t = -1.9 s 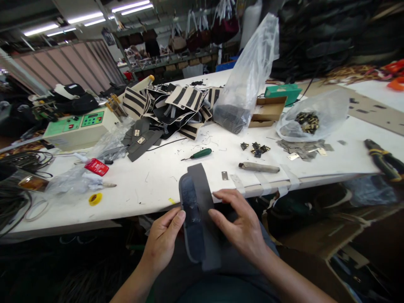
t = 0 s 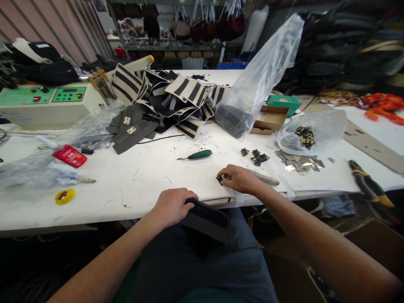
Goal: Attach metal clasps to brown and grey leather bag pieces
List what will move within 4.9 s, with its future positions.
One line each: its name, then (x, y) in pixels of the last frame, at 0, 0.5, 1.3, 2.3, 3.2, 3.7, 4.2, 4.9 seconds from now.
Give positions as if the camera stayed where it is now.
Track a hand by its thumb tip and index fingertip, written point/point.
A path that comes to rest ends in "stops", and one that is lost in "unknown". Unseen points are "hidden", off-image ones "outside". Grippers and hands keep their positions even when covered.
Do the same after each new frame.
grey leather flap: (207, 221) (205, 223) (201, 222) (202, 221) (197, 225) (198, 223) (203, 223) (214, 238)
small metal clasp plate: (220, 178) (220, 186) (199, 209) (200, 208) (198, 208) (197, 208) (200, 210) hidden
grey tape-wrapped tool: (263, 178) (263, 178) (263, 178) (232, 183) (198, 195) (194, 204) (217, 203) (233, 215)
left hand: (192, 204)/(199, 202) (196, 197)/(197, 188) (196, 214)/(195, 205) (198, 211)/(197, 206) (196, 209)/(195, 205) (197, 213)/(195, 201) (199, 216)/(197, 201) (197, 239)/(198, 232)
right hand: (224, 182)/(218, 178) (218, 183)/(218, 183) (202, 203)/(197, 203) (237, 165)/(226, 169) (181, 193)/(190, 204) (189, 197)/(197, 208) (202, 197)/(210, 211) (227, 231)/(226, 230)

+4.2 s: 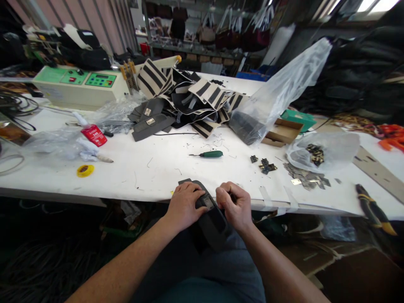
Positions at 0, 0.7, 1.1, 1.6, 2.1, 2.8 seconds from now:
grey leather flap: (210, 215) (220, 229) (214, 217) (213, 215) (213, 220) (219, 212)
grey tape-wrapped tool: (230, 197) (242, 213) (264, 178) (227, 184) (224, 188) (225, 194)
left hand: (206, 208)/(207, 194) (204, 228)/(204, 222) (206, 209)/(205, 215) (209, 203)/(206, 213) (208, 202)/(205, 212) (212, 202)/(208, 213)
right hand: (218, 188)/(223, 202) (234, 224)/(232, 224) (245, 171)/(244, 177) (233, 162)/(227, 171) (217, 179)/(215, 193) (212, 186)/(220, 202)

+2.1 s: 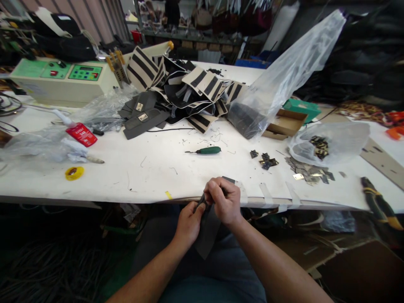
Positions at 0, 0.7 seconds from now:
grey leather flap: (210, 223) (216, 215)
right hand: (211, 181)/(210, 197) (205, 190)/(215, 206)

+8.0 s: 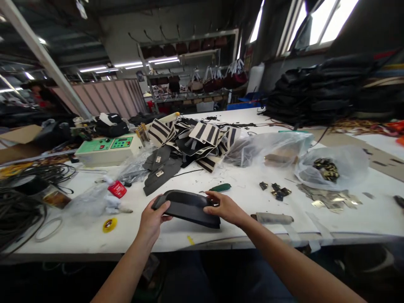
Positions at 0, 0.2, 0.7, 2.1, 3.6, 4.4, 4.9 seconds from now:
stack of black leather pieces: (187, 209) (176, 207) (168, 202) (171, 208) (166, 223) (194, 205) (190, 216)
left hand: (170, 201)/(163, 196) (160, 199)/(154, 194) (178, 219)/(184, 210) (168, 224)/(171, 220) (166, 224)/(168, 218) (158, 213)/(162, 207) (159, 202)/(166, 195)
right hand: (205, 210)/(205, 194) (207, 215)/(207, 203) (183, 200)/(179, 195) (187, 198)/(187, 196) (177, 231)/(175, 214) (201, 198)/(197, 194) (199, 207)/(191, 206)

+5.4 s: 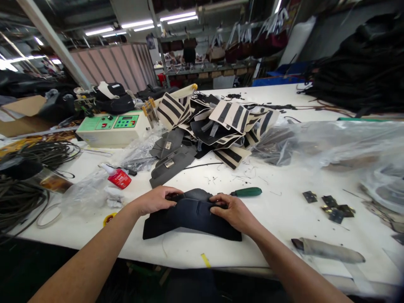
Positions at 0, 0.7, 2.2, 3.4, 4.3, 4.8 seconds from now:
grey leather flap: (172, 167) (172, 167) (176, 163) (181, 166) (194, 176) (182, 162)
stack of black leather pieces: (193, 217) (205, 216) (190, 213) (198, 215) (199, 215) (194, 212)
left hand: (179, 206)/(186, 196) (195, 202)/(198, 192) (168, 170)/(166, 161) (177, 165)/(176, 165) (191, 185)/(197, 185) (179, 160)/(178, 156)
right hand: (213, 208)/(209, 202) (222, 213)/(217, 209) (200, 214)/(198, 192) (200, 216)/(200, 193) stops

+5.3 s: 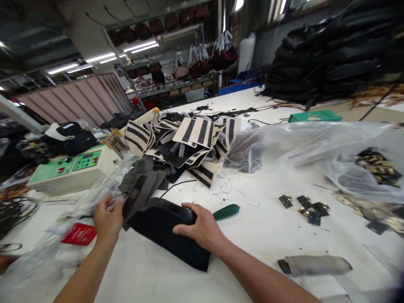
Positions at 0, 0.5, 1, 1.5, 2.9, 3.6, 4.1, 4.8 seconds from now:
grey leather flap: (139, 194) (154, 188) stops
stack of black leather pieces: (170, 231) (162, 233) (157, 254) (151, 260) (154, 268) (158, 265) (150, 281) outside
brown leather piece: hidden hidden hidden hidden (155, 218) (169, 232) (180, 236) hidden
left hand: (121, 199)/(113, 197) (152, 231)/(161, 219) (146, 235)/(160, 232) (142, 241)/(152, 230) (146, 248)/(160, 236) (142, 243)/(158, 234) (121, 264)/(131, 250) outside/(163, 284)
right hand: (173, 232)/(181, 206) (171, 237)/(179, 209) (163, 271)/(161, 237) (167, 260)/(160, 244) (168, 252)/(168, 253) (172, 232)/(180, 248) (182, 221)/(189, 232) outside

